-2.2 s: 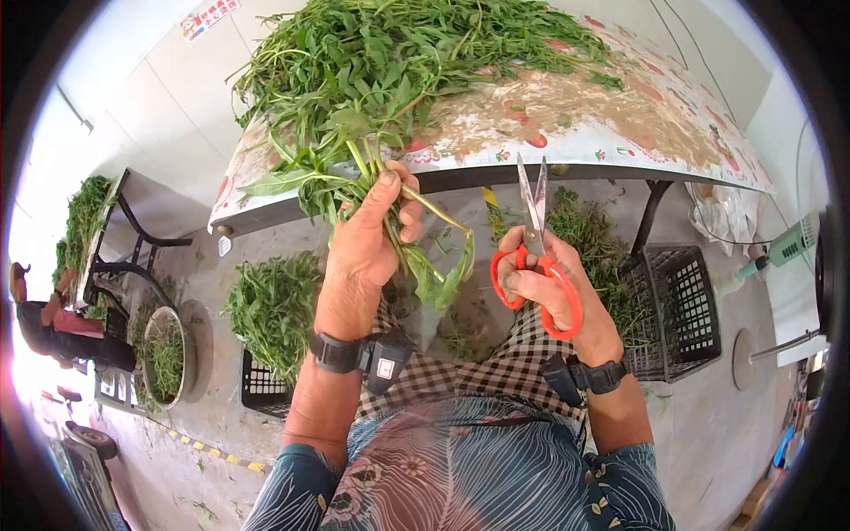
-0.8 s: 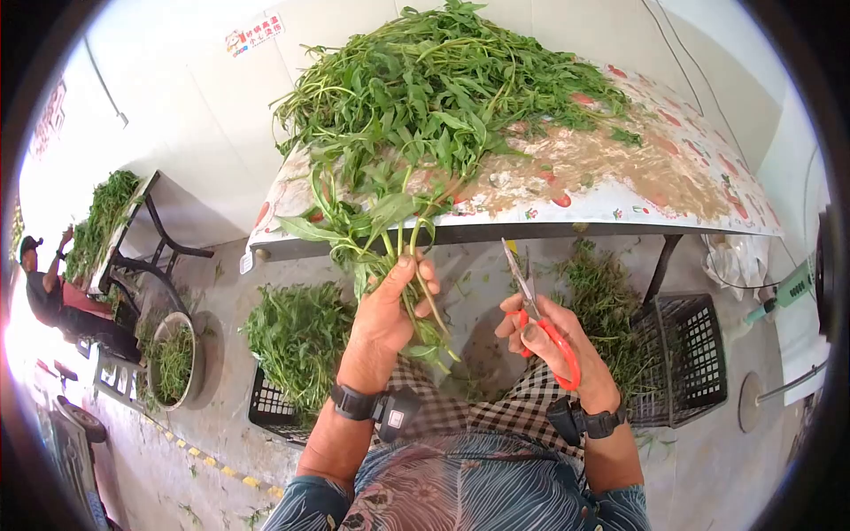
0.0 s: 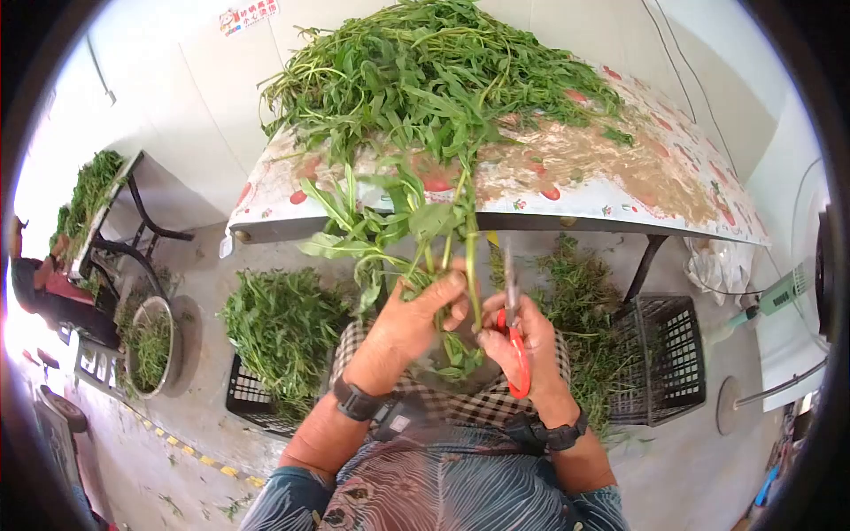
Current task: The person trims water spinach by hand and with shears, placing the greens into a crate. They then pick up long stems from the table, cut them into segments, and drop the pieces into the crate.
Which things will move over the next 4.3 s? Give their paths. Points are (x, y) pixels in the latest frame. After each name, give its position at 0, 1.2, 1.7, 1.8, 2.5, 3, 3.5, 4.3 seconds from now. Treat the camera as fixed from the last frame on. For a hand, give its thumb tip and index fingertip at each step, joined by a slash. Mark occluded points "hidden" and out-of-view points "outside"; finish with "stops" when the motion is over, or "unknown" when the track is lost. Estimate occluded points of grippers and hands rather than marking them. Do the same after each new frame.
red-handled scissors: (513, 325) (550, 354) (594, 323) (561, 353) (503, 337) (507, 342) (543, 325) (580, 312)
bunch of water spinach: (405, 246) (410, 240) (350, 240) (342, 235) (371, 266) (357, 265) (317, 248) (298, 228)
left hand: (455, 277)/(462, 269) (472, 264)/(484, 270) (400, 231)/(411, 227) (397, 236)/(405, 231) (458, 286)/(463, 281) (436, 267)/(435, 254) (363, 233)/(369, 240) (341, 222)/(350, 229)
right hand: (483, 335)/(492, 305) (527, 358)/(520, 335) (599, 318)/(567, 288) (537, 371)/(532, 313) (489, 347)/(479, 326) (496, 344)/(482, 335) (551, 337)/(518, 299) (559, 322)/(554, 304)

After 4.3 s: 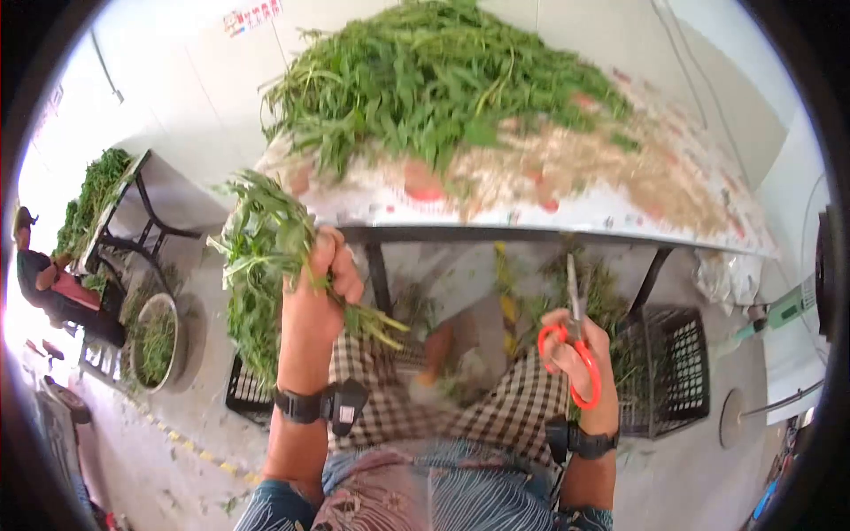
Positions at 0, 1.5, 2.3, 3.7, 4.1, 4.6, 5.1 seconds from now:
red-handled scissors: (575, 332) (551, 78) (529, 93) (574, 96) (507, 197) (712, 21) hidden
bunch of water spinach: (282, 242) (305, 157) (313, 162) (305, 170) (308, 169) (302, 170) (299, 183)
long leafy water spinach stem: hidden hidden hidden (521, 167) (518, 159) (625, 66) (614, 62)
left hand: (324, 235)/(335, 242) (355, 167)/(365, 172) (359, 173)/(370, 178) (359, 168)/(370, 180) (360, 170)/(369, 178) (355, 172)/(372, 179) (352, 184)/(367, 197)
right hand: (551, 342)/(548, 321) (561, 85)/(552, 71) (547, 101)/(537, 91) (560, 109)/(568, 101) (519, 202)/(501, 174) outside unknown

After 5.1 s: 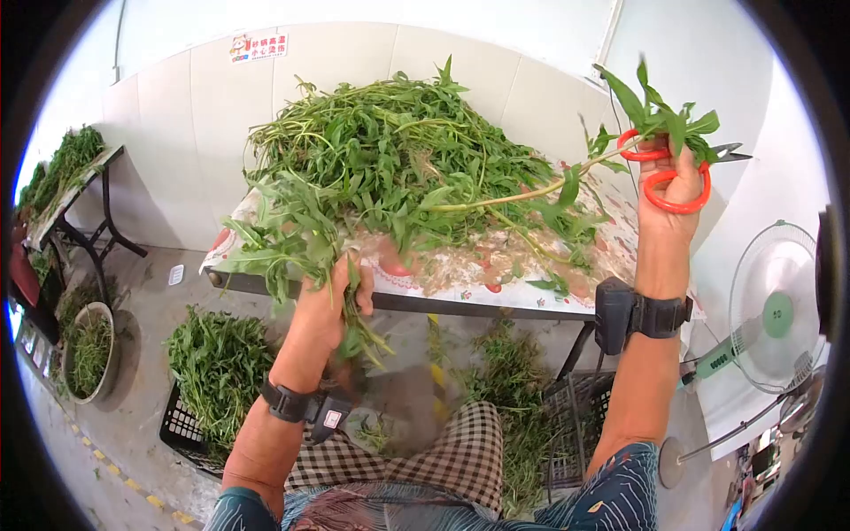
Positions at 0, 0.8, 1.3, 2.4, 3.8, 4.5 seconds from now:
red-handled scissors: (680, 165) (653, 268) (597, 319) (484, 389) (436, 418) (427, 419)
bunch of water spinach: (303, 242) (349, 326) (324, 329) (340, 329) (324, 346) (318, 341)
long leafy water spinach stem: (564, 183) (545, 331) (430, 268) (443, 298) (382, 368) (358, 360)
left hand: (349, 253)/(356, 266) (406, 365)/(406, 363) (358, 344)/(362, 337) (383, 350)/(390, 355) (373, 356)/(376, 353) (375, 367)/(379, 351)
right hand: (674, 134)/(675, 126) (659, 248)/(660, 232) (602, 302)/(589, 293) (461, 403)/(461, 383) (427, 432)/(411, 404) (427, 416)/(402, 416)

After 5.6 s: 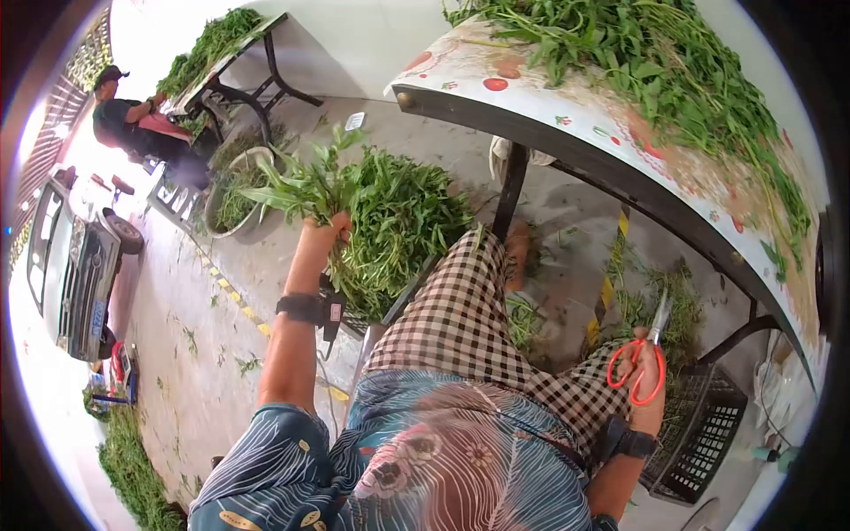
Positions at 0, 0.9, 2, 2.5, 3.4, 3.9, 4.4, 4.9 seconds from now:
red-handled scissors: (647, 352) (646, 349) (656, 354) (662, 365) (674, 358) (667, 352) (724, 375) (779, 141)
bunch of water spinach: (312, 189) (366, 187) (392, 183) stops
long branching water spinach stalk: (770, 189) (770, 189) (770, 189) (770, 189) (770, 189) (770, 189) (770, 189) (764, 170)
left hand: (345, 213)/(346, 220) (368, 214)/(354, 214) (367, 211)/(371, 209) (387, 215)/(394, 213) (414, 196)/(424, 196) (451, 189)/(462, 190) (529, 179)/(540, 187) (692, 143)/(696, 146)
right hand: (652, 340)/(637, 332) (655, 335)/(646, 325) (663, 343)/(656, 332) (672, 356)/(665, 344) (683, 349)/(677, 334) (672, 342)/(663, 328) (720, 375)/(716, 351) (780, 150)/(780, 139)

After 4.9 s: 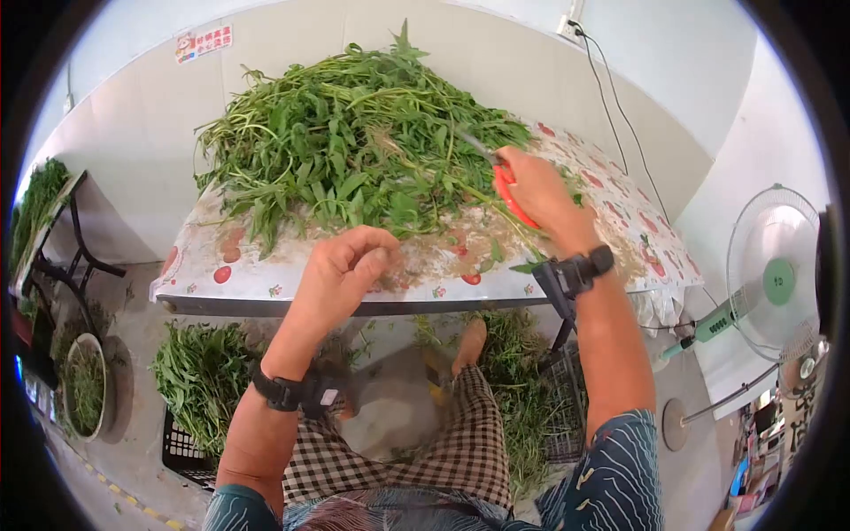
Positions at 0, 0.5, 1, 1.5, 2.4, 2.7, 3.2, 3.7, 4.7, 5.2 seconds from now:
red-handled scissors: (501, 169) (571, 98) (537, 170) (533, 235) (486, 299) (452, 307) (421, 286) (417, 279) (443, 353) (437, 374)
long branching water spinach stalk: (494, 203) (552, 57) (482, 149) (467, 223) (451, 216) (450, 216) (457, 223) (462, 215) (449, 240) (449, 240)
short stem piece from the root end: hidden outside (412, 132) (387, 213) (331, 201) (320, 205) (343, 216) (336, 216) (246, 277) (228, 360)
left hand: (383, 254)/(392, 250) (377, 256)/(385, 257) (366, 244)/(378, 238) (387, 239)/(393, 241) (354, 214)/(361, 227) (350, 219)/(359, 230) (367, 238)/(373, 237) (356, 233)/(356, 231) (236, 278)/(243, 253) (212, 347)/(250, 343)
right hand: (503, 177)/(504, 165) (558, 93)/(556, 75) (529, 179)/(529, 146) (527, 235)/(524, 205) (477, 299)/(460, 290) (446, 315)/(433, 303) (398, 293)/(399, 287) (394, 284)/(393, 281) (447, 369)/(412, 344) (433, 395)/(411, 364)

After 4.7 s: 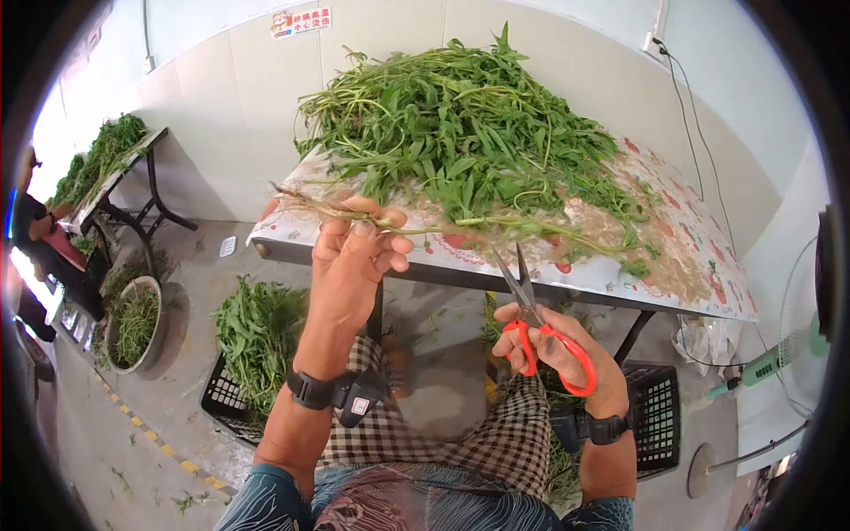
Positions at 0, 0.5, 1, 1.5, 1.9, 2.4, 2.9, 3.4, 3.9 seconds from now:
red-handled scissors: (538, 323) (527, 343) (517, 401) (493, 414) (490, 402) (513, 397) (650, 279) (551, 224) (702, 106)
long branching water spinach stalk: (547, 228) (547, 228) (547, 228) (547, 228) (547, 228) (547, 228) (547, 228) (544, 230) (678, 107)
short stem piece from the root end: (372, 223) (338, 296) (447, 350) (455, 363) (473, 364) (473, 357) (472, 332) (462, 317) (457, 319)
left hand: (364, 221)/(372, 202) (328, 279)/(361, 285) (449, 356)/(450, 351) (452, 359)/(450, 356) (476, 369)/(472, 365) (478, 363)/(474, 363) (482, 335)/(486, 350) (475, 321)/(478, 341) (467, 325)/(474, 340)
right hand: (544, 333)/(507, 315) (523, 359)/(501, 334) (521, 398)/(500, 394) (485, 422)/(477, 407) (485, 409)/(475, 398) (505, 404)/(497, 398) (629, 287)/(634, 263) (563, 233)/(559, 214) (678, 104)/(687, 89)

